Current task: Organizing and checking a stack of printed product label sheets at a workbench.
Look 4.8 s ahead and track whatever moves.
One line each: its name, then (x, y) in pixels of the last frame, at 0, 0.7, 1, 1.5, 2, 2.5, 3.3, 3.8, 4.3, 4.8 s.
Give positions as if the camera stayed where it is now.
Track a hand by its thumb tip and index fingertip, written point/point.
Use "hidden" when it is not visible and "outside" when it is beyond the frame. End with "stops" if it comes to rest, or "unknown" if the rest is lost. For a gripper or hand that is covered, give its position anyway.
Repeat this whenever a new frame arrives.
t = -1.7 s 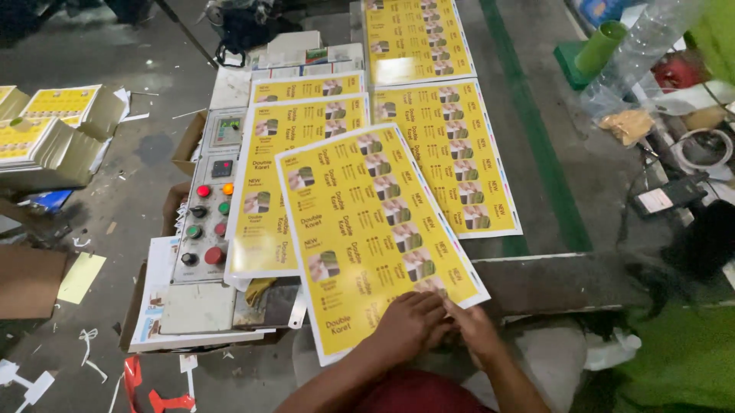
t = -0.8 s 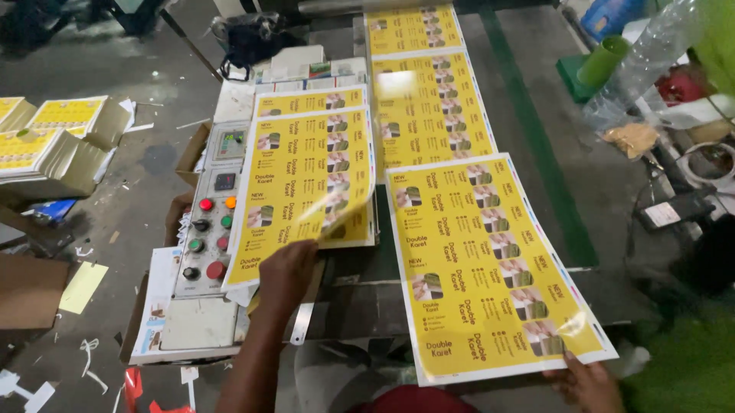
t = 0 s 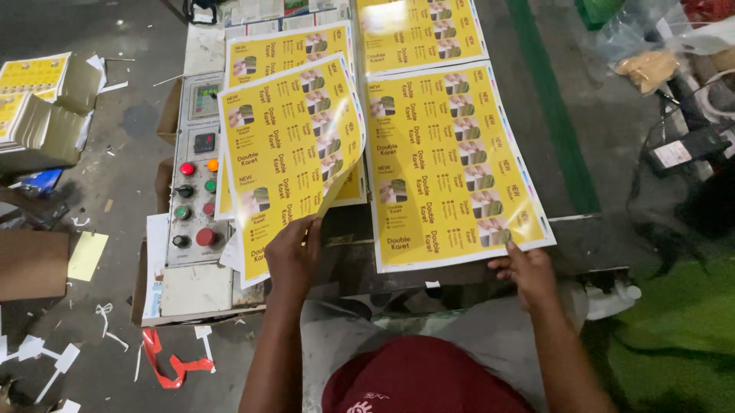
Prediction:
yellow printed label sheet: (450, 161) (376, 86) (376, 86) (376, 86) (376, 86) (376, 86) (376, 86) (376, 86) hidden hidden
yellow printed label sheet: (293, 155) (350, 214) (414, 216) (479, 226) (451, 204) (453, 47) stops
yellow printed label sheet: (281, 52) (281, 52) (281, 52) (281, 52) (276, 131) (266, 139) (430, 226) (529, 195) (532, 168) (493, 134)
yellow printed label sheet: hidden hidden hidden hidden (331, 189) (331, 189) (331, 189) (331, 189) (318, 115) (310, 122)
left hand: (315, 221)/(316, 219) (414, 292)/(412, 276) (331, 217)/(311, 195) (332, 213)/(306, 181) (297, 193)/(294, 193) (286, 195)/(287, 194) (391, 248)/(389, 225) (350, 214)/(330, 186) (334, 201)/(329, 202) (327, 208)/(331, 202)
right hand: (511, 246)/(509, 244) (454, 283)/(446, 276) (525, 281)/(518, 274) (577, 320)/(571, 309) (532, 294)/(529, 285) (504, 254)/(509, 240) (501, 275)/(492, 268) (574, 288)/(566, 281) (540, 279)/(531, 275) (495, 229)/(490, 228)

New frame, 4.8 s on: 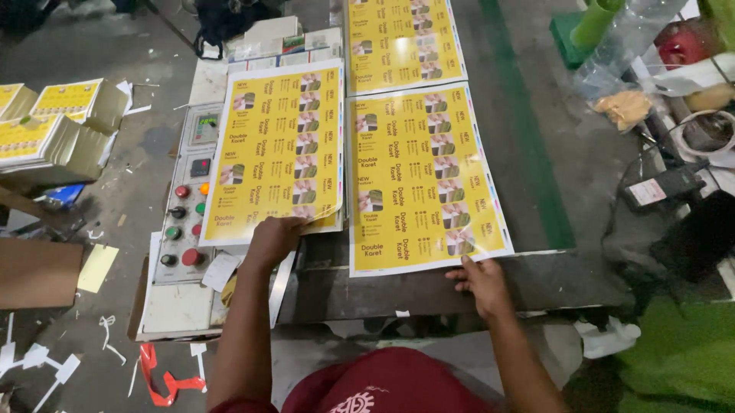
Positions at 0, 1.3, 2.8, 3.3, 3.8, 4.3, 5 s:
yellow printed label sheet: (425, 174) (265, 28) (265, 28) (265, 28) hidden hidden hidden
yellow printed label sheet: (279, 149) (400, 209) (375, 69) stops
yellow printed label sheet: hidden (255, 145) (297, 198) (373, 204) (410, 213) (392, 188) (298, 67)
yellow printed label sheet: hidden hidden (234, 100) (234, 100) (259, 148) (258, 147) (288, 174)
left hand: (298, 231)/(303, 225) (310, 248)/(290, 217) (360, 281)/(364, 277) (307, 235)/(296, 210) (280, 230)/(283, 222) (278, 241)/(283, 232) (355, 269)/(357, 261)
right hand: (465, 258)/(462, 256) (487, 292)/(484, 284) (386, 286)/(389, 275) (470, 282)/(468, 279) (506, 310)/(503, 305) (473, 278)/(473, 273) (389, 282)/(392, 268)

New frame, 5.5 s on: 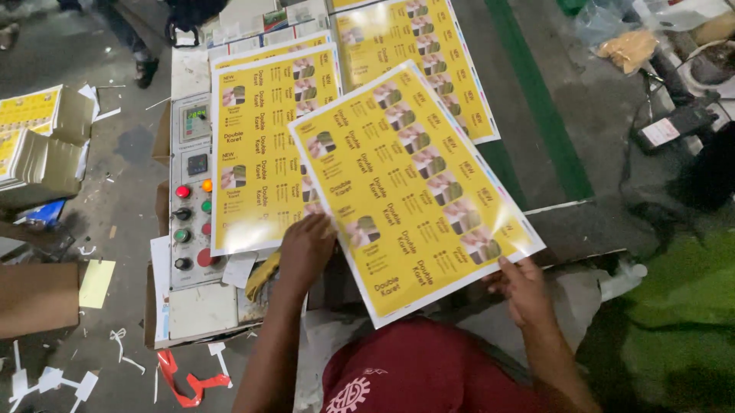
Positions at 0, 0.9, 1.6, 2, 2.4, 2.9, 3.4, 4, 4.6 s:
yellow printed label sheet: (411, 189) (447, 185) (400, 57) (400, 57) (400, 57) (400, 57) (400, 57) (400, 57) hidden
yellow printed label sheet: (266, 143) (293, 143) (316, 170) (376, 185) (457, 197) (468, 195) (435, 165) (393, 46) (393, 46)
yellow printed label sheet: hidden (247, 184) (247, 184) (247, 184) (247, 184) (299, 157) (279, 166) (328, 195) (438, 196)
left hand: (337, 238)/(335, 226) (294, 229)/(299, 230) (362, 259)/(368, 245) (398, 268)/(396, 251) (329, 249)/(321, 228) (312, 229)/(309, 227) (310, 231)/(308, 232) (410, 271)/(412, 265) (337, 240)/(307, 211)
right hand: (504, 261)/(500, 256) (519, 271)/(517, 271) (455, 269)/(452, 255) (453, 259)/(448, 257) (534, 273)/(531, 269) (542, 287)/(536, 284) (497, 245)/(495, 242) (429, 274)/(426, 261) (532, 269)/(528, 261)

